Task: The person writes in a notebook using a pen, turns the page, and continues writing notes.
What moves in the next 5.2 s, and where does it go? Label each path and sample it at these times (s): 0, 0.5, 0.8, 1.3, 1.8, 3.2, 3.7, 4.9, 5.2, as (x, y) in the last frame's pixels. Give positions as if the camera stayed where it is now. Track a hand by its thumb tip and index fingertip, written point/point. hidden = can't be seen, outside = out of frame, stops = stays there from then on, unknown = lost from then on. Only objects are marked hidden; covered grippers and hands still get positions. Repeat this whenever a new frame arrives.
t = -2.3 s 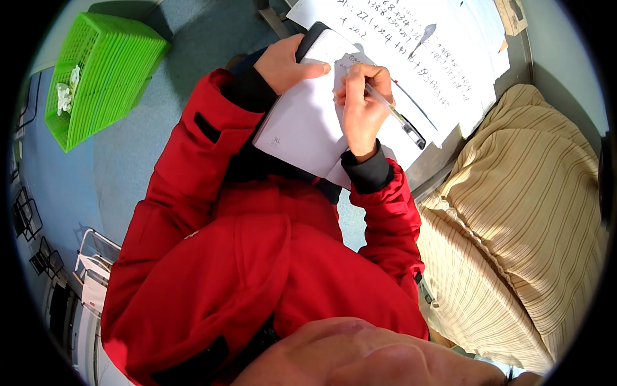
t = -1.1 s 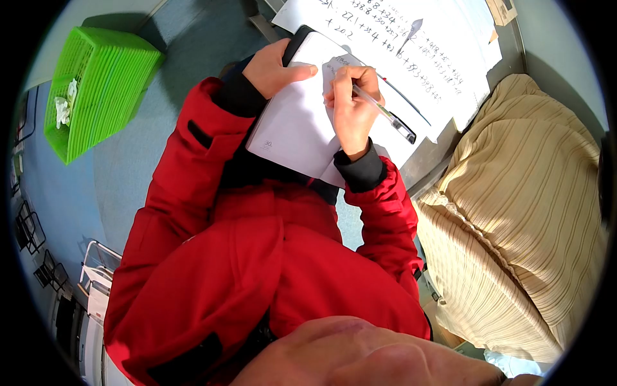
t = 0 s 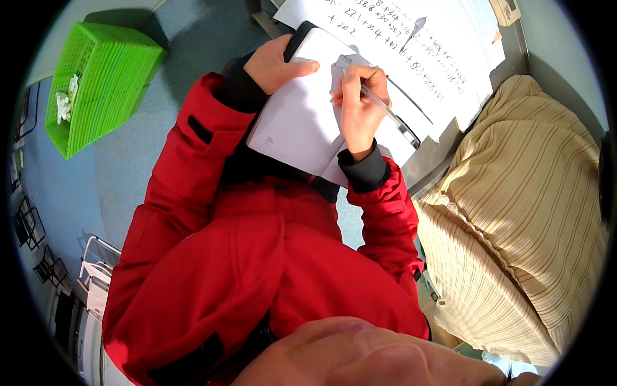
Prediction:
open notebook with black cover: (328, 107) (328, 107) (328, 107) (328, 106) (329, 108) (342, 115) (345, 116) (349, 118) (344, 116)
clear pen with black cap: (387, 110) (387, 110) (388, 112) (388, 111) (391, 113) (431, 77) (417, 72) (436, 51) (458, 80)
right hand: (350, 70)/(352, 77) (352, 69)/(353, 77) (353, 71)/(354, 79) (352, 70)/(353, 78) (355, 73)/(355, 80) (420, 45)/(421, 38) (411, 45)/(413, 38) (432, 28)/(433, 17) (458, 45)/(444, 29)

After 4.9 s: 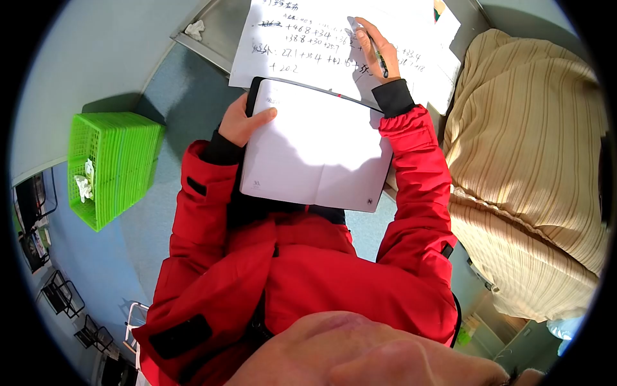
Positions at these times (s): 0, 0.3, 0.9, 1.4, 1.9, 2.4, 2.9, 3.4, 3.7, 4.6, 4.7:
open notebook with black cover: (318, 145) (314, 144) (308, 143) stops
clear pen with black cap: (376, 51) (400, 69) (354, 126) (350, 130) (348, 129) (350, 130) (351, 130) (352, 131) (354, 132) (360, 136) (360, 136)
right hand: (361, 33)/(361, 21) (381, 38)/(368, 29) (317, 105)/(317, 104) (310, 109)/(314, 112) (310, 110)/(315, 113) unknown

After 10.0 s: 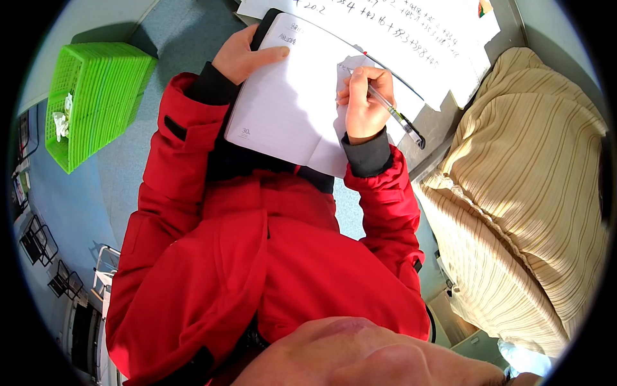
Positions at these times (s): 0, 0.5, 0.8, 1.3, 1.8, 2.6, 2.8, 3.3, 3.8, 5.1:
open notebook with black cover: (315, 97) (315, 97) (315, 98) (329, 103) (329, 107) (324, 102) (319, 100) (306, 94) stops
clear pen with black cap: (390, 109) (393, 112) (394, 112) (408, 162) (435, 288) (424, 244) (410, 115) (349, 87) (345, 85) (350, 87)
right hand: (359, 72)/(360, 79) (359, 73)/(360, 80) (360, 73)/(359, 80) (381, 143)/(343, 131) (460, 302)/(395, 335) (484, 240)/(412, 274) (396, 80)/(352, 76) (303, 49)/(309, 56) (301, 48)/(306, 56) (307, 50)/(312, 57)

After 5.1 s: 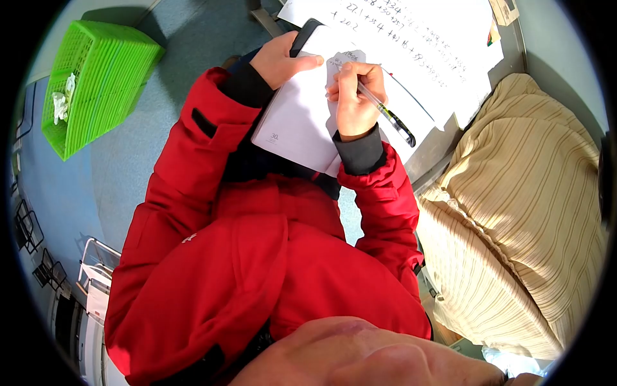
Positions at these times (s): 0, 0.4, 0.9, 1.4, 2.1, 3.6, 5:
open notebook with black cover: (335, 105) (334, 105) (334, 105) (335, 105) (348, 113) (336, 107) (336, 106)
clear pen with black cap: (381, 107) (383, 110) (382, 109) (385, 110) (382, 111) (387, 112) (391, 117)
right hand: (346, 66)/(348, 74) (348, 68)/(349, 75) (349, 68)/(350, 75) (352, 70)/(353, 79) (352, 73)/(354, 81) (353, 72)/(354, 80) (359, 76)/(359, 83)

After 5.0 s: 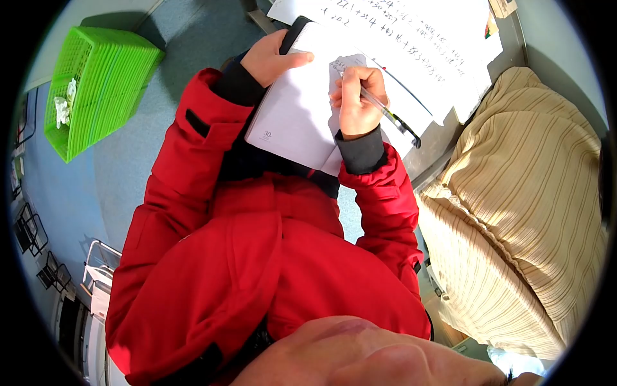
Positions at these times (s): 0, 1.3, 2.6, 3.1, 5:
clear pen with black cap: (385, 111) (385, 112) (385, 117) (389, 118) (394, 121)
right hand: (350, 70)/(351, 78) (353, 73)/(353, 79) (357, 75)/(355, 83) (359, 77)/(358, 84) (364, 80)/(364, 87)

